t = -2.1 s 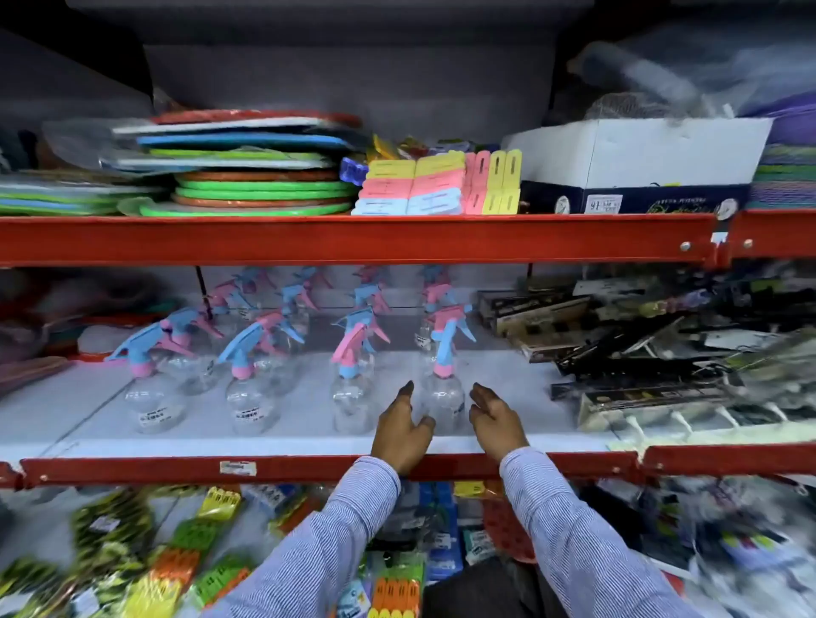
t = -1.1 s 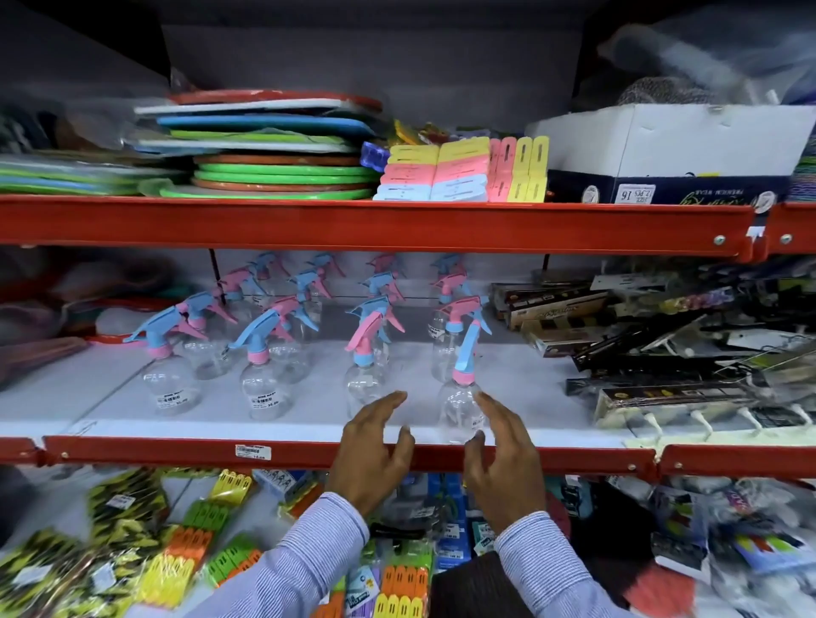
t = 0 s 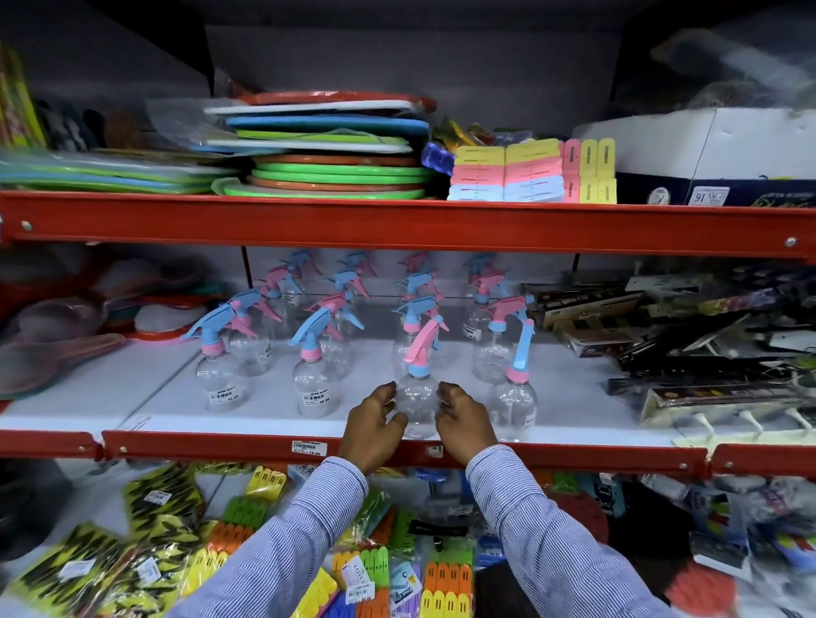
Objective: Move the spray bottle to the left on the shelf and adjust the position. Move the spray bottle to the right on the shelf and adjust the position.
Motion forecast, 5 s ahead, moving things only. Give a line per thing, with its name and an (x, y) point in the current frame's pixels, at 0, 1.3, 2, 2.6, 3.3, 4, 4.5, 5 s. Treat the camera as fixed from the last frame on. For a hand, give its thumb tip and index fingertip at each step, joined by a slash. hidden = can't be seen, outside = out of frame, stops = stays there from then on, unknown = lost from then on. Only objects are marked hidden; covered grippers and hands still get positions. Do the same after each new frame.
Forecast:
clear spray bottle with blue head: (219, 368) (219, 368) (219, 368) (219, 368) (212, 377) (204, 382) stops
left hand: (403, 416)/(402, 387) (293, 408)/(294, 381) (278, 421)/(274, 384) (194, 407)/(173, 371) (189, 410)/(193, 376) (175, 405)/(177, 381) (173, 406)/(180, 380) (159, 405)/(166, 381)
right hand: (439, 415)/(436, 388) (316, 403)/(318, 385) (314, 420)/(341, 382) (219, 409)/(244, 369) (216, 406)/(223, 382) (220, 412)/(227, 384) (219, 414)/(227, 390) (251, 423)/(243, 394)

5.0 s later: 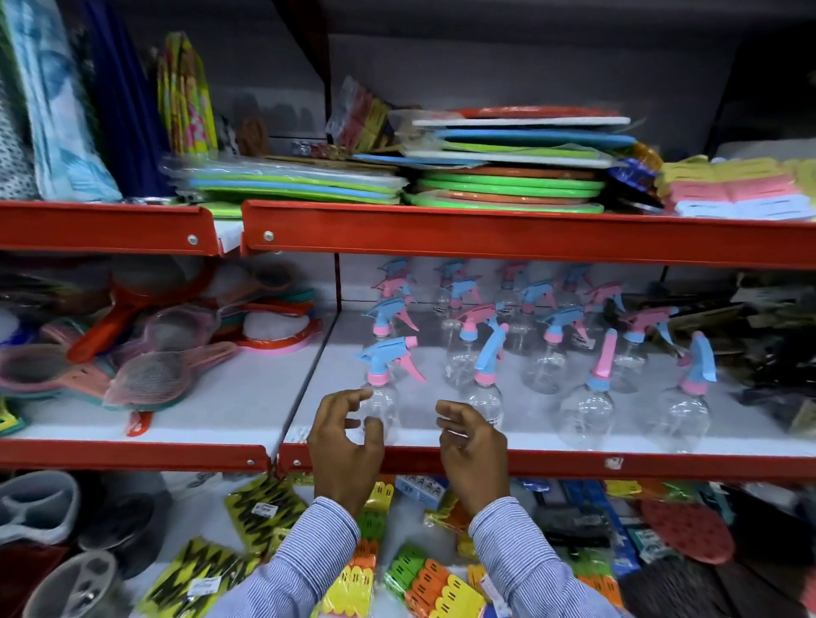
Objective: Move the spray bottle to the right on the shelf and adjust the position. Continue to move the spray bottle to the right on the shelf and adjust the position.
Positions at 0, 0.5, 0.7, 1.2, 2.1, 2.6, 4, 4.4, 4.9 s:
left hand: (371, 419)/(374, 394) (478, 427)/(473, 404) (484, 426)/(474, 404) (483, 422)/(472, 394) (482, 430)/(457, 391) (531, 429)/(531, 398) (602, 431)/(577, 389) (609, 435)/(582, 385) (696, 462)/(680, 410)
right hand: (452, 436)/(437, 407) (513, 421)/(513, 387) (511, 423)/(499, 392) (511, 423)/(504, 406) (515, 426)/(508, 403) (603, 433)/(594, 417) (634, 436)/(618, 409) (648, 445)/(632, 405) (757, 452)/(746, 410)

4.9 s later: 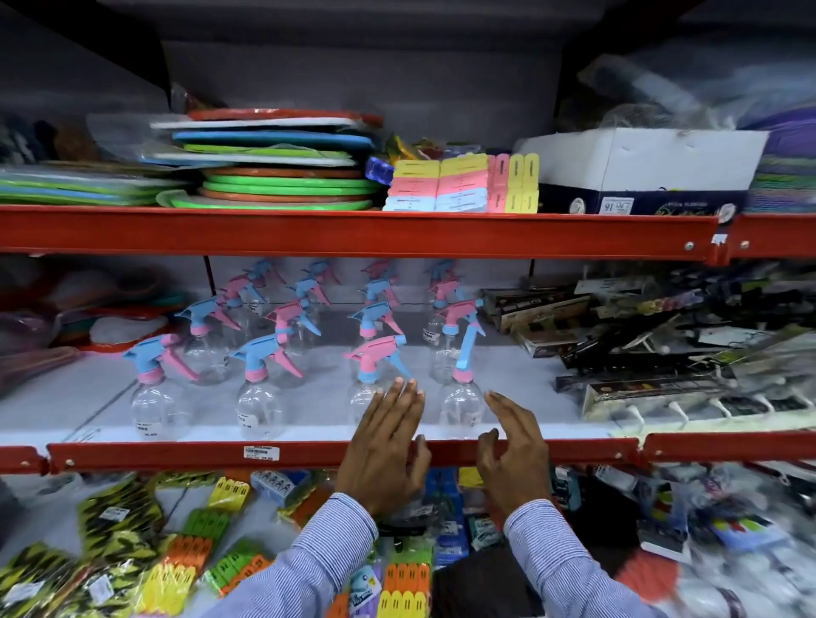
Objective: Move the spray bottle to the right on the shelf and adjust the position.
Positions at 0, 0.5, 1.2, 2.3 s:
left hand: (423, 444)/(421, 396) (475, 422)/(450, 392) (466, 407)/(450, 377) (468, 411)/(453, 374)
right hand: (492, 433)/(490, 393) (484, 413)/(481, 377) (492, 411)/(484, 392) (496, 410)/(490, 393)

